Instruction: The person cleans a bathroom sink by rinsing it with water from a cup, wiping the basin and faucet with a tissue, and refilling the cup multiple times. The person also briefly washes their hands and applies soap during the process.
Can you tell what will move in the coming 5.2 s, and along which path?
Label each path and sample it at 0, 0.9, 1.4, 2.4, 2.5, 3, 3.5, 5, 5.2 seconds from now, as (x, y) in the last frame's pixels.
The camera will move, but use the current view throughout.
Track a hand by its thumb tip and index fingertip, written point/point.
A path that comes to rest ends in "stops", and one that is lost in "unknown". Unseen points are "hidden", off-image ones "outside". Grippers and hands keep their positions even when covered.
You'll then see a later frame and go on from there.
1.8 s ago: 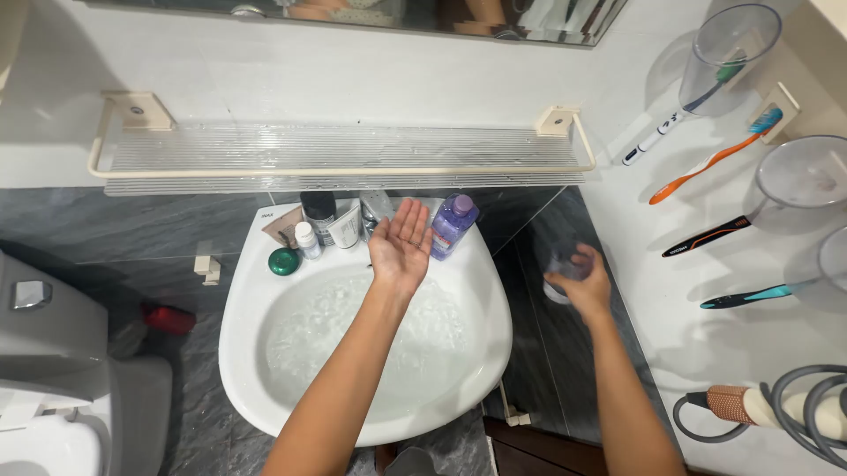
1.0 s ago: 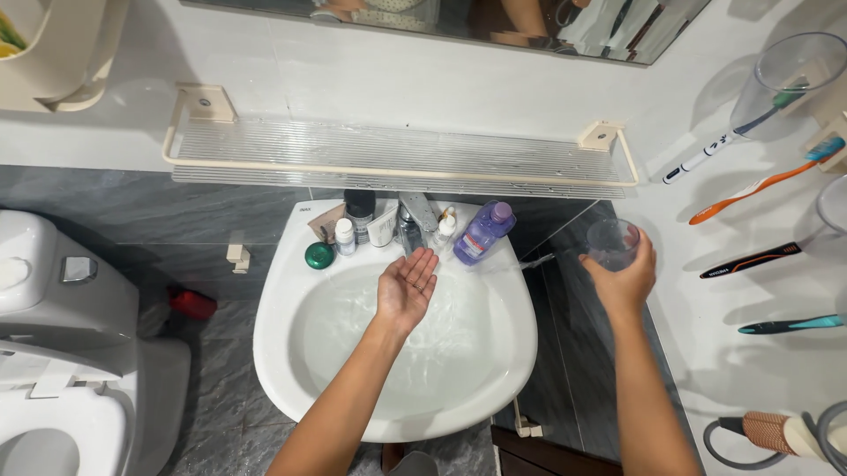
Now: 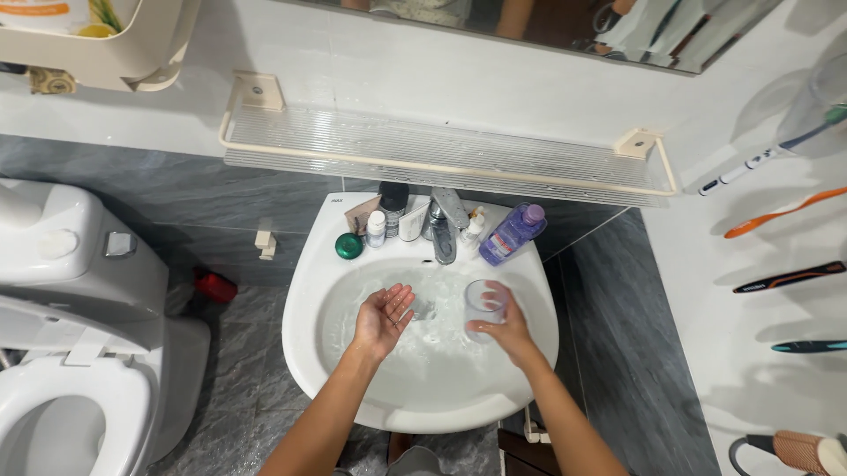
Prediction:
clear plastic cup: (484, 308) (525, 274) (445, 313) (489, 223) (495, 240) (495, 308) (505, 295) (582, 285) (579, 311)
left hand: (383, 294)/(400, 287) (364, 293)/(382, 287) (361, 305)/(376, 302) (361, 288)/(378, 284) (361, 287)/(378, 284) (368, 301)/(384, 300) (369, 308)/(371, 302) (480, 283)/(470, 251) (526, 255)/(504, 209)
right hand: (468, 330)/(485, 285) (514, 285)/(556, 247) (455, 324)/(442, 296) (480, 243)/(525, 192) (482, 259)/(530, 214) (500, 326)/(493, 282) (479, 311)/(508, 272) (531, 309)/(571, 283) (525, 331)/(566, 305)

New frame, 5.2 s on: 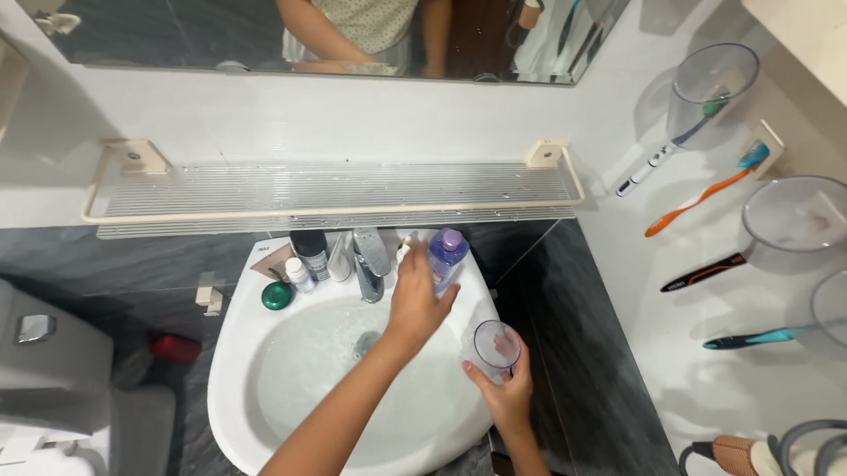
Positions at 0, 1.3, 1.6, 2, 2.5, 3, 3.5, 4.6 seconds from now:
clear plastic cup: (494, 348) (448, 272) (436, 277) stops
purple mouthwash bottle: (446, 259) (562, 124) (558, 149) (559, 143) (574, 154) stops
black-capped spray can: (310, 251) (310, 251) (310, 251) (310, 251) (310, 251) (310, 251) (310, 251) (345, 287)
left hand: (453, 287)/(422, 244) (585, 138)/(563, 68) (570, 161)/(565, 100) (560, 162)/(569, 79) (304, 293)/(293, 276) (279, 274)/(256, 248) (273, 280)/(254, 258) (269, 272)/(266, 272)
right hand: (467, 364)/(507, 329) (423, 293)/(470, 252) (460, 327)/(510, 298) (476, 332)/(521, 305) (455, 305)/(461, 289) (422, 320)/(418, 307) (331, 288)/(308, 244) (357, 312)/(378, 282)

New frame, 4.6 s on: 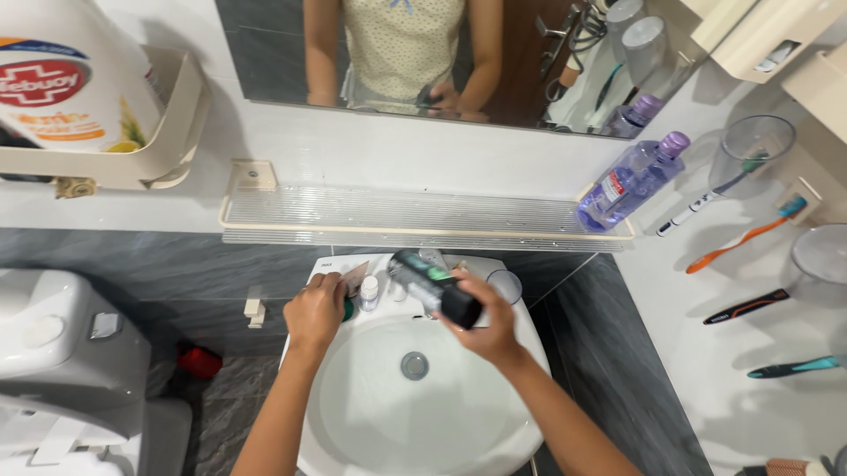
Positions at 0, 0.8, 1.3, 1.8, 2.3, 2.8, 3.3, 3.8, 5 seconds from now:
black-capped spray can: (434, 288) (588, 186) (592, 179) stops
slim white pump bottle: (458, 282) (458, 282) (458, 282) (458, 282) (458, 280) (520, 282) (515, 191) (524, 193) (524, 193)
small amber dropper bottle: hidden (455, 273) (455, 273) (455, 273) (455, 273) (455, 273) (455, 273) (455, 273) (554, 190)
left hand: (341, 282)/(336, 282) (337, 280)/(333, 276) (338, 280)/(331, 278) (328, 299)/(318, 282) (339, 335)/(322, 319) (353, 365)/(341, 346) (374, 350)/(367, 333) (374, 343)/(373, 336) (414, 312)/(410, 312)
right hand: (435, 314)/(463, 285) (575, 185)/(622, 145) (586, 202)/(625, 163) (473, 265)/(505, 241) (450, 293)/(468, 280) (520, 284)/(530, 273) (509, 194)/(531, 177) (465, 288)/(469, 279) (556, 177)/(569, 177)

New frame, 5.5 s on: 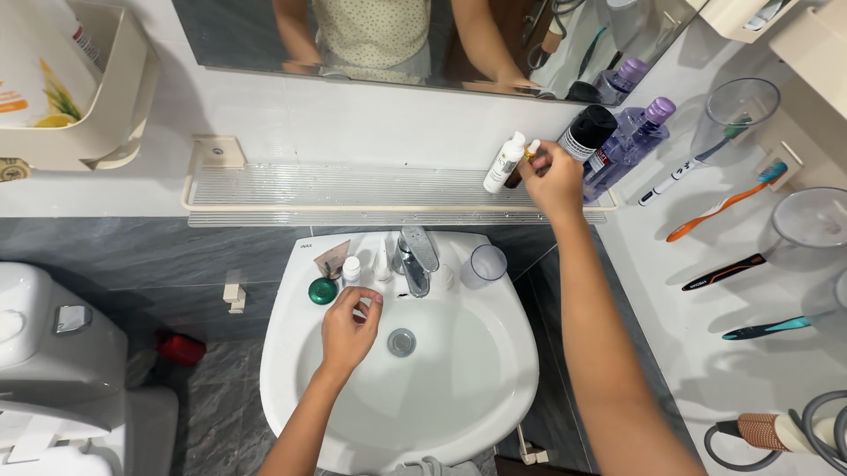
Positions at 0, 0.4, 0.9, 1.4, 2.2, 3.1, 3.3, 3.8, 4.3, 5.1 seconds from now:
white squeeze tube: (383, 260) (383, 260) (423, 269) (554, 166) stops
white-capped lavender bottle: (351, 271) (351, 271) (351, 271) (351, 271) (351, 271) (470, 153) (458, 158) stops
beige-pink squeeze tube: (331, 259) (331, 259) (331, 259) (331, 259) (320, 264) (353, 129) (366, 131) (338, 133) stops
small round green jar: (323, 290) (323, 290) (323, 290) (323, 290) (323, 290) (323, 290) (323, 290) (323, 290) (318, 305) (393, 178)
left hand: (379, 298)/(377, 300) (365, 306)/(353, 298) (354, 317)/(348, 309) (377, 314)/(372, 308) (314, 269)/(310, 263) (340, 117)/(328, 119) (351, 125)/(344, 122) (324, 174)/(292, 145) (327, 322)/(317, 293) (399, 195)/(385, 166)
right hand: (518, 159)/(534, 143) (398, 268)/(411, 256) (440, 272)/(440, 278) (565, 168)/(570, 179) (354, 309)/(365, 262) (457, 157)/(475, 141) (445, 165)/(465, 144) (522, 210)/(570, 190) (470, 310)/(484, 288) (523, 306)/(534, 288)

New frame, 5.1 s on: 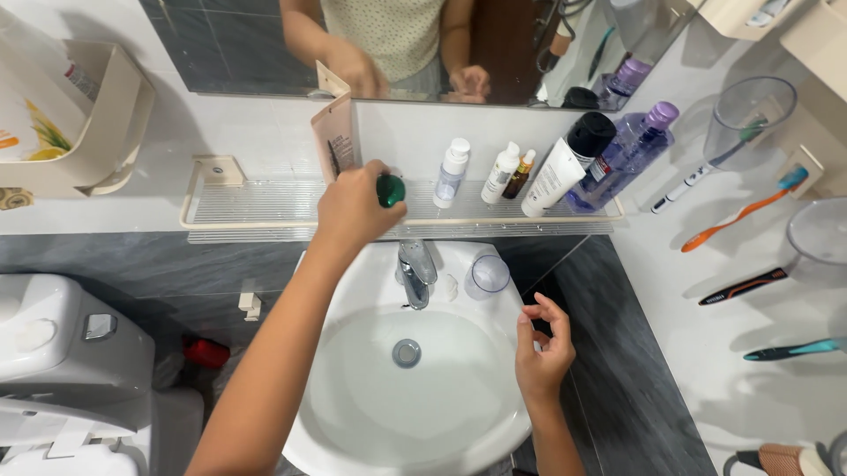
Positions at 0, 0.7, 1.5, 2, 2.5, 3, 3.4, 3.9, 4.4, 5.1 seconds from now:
small round green jar: (388, 190) (370, 207) stops
black-lidded jar with blue label: hidden outside outside outside (829, 168) (423, 173) (421, 182) (413, 203) stops
square dark bottle with white label: hidden outside outside outside outside outside outside outside outside (641, 170)
left hand: (399, 206)/(386, 178) (498, 359)/(505, 338) outside outside (843, 201)/outside (438, 189)/(412, 137) (433, 200)/(416, 159) (594, 183)/(581, 108) outside (597, 208)/(604, 148)
right hand: (524, 316)/(535, 299) (520, 367)/(511, 336) (635, 387)/(655, 353) (646, 378)/(666, 343) (582, 314)/(607, 282) (458, 237)/(467, 218) (475, 253)/(481, 238) (558, 250)/(580, 223) (728, 314)/(771, 295) (519, 279)/(525, 257)

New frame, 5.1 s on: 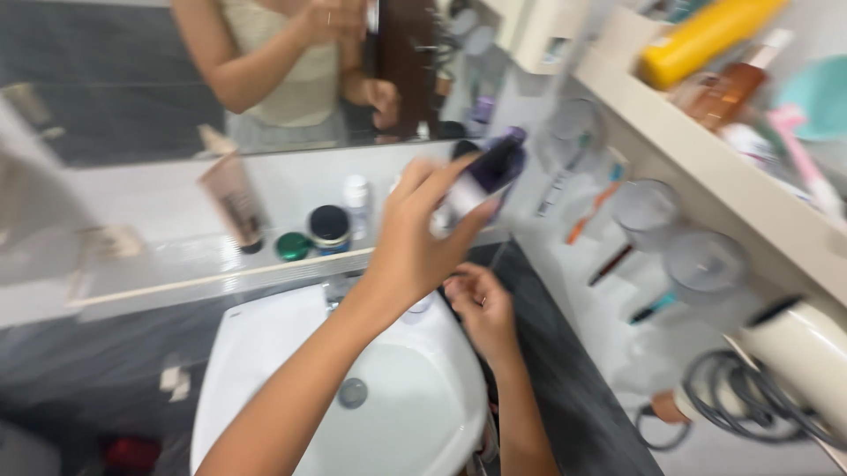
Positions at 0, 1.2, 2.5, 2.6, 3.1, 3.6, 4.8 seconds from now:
square dark bottle with white label: (482, 178) (194, 267) stops
yellow spray bottle: (708, 37) (708, 37) (276, 171) (181, 215) (135, 257) (106, 275) (106, 275)
brown bottle with white dropper: (735, 86) (735, 86) (735, 86) (735, 86) (735, 86) (735, 86) (632, 40)
left hand: (482, 214)/(472, 166) (486, 210)/(470, 168) (315, 216)/(274, 170) (231, 242)/(184, 212) (179, 273)/(122, 261) (418, 239)/(384, 189) (624, 58)/(593, 31)
right hand: (452, 290)/(455, 270) (543, 220)/(562, 175) (415, 207)/(411, 192) (326, 235)/(317, 221) (273, 280)/(259, 266) (476, 228)/(504, 184) (528, 309)/(525, 292)

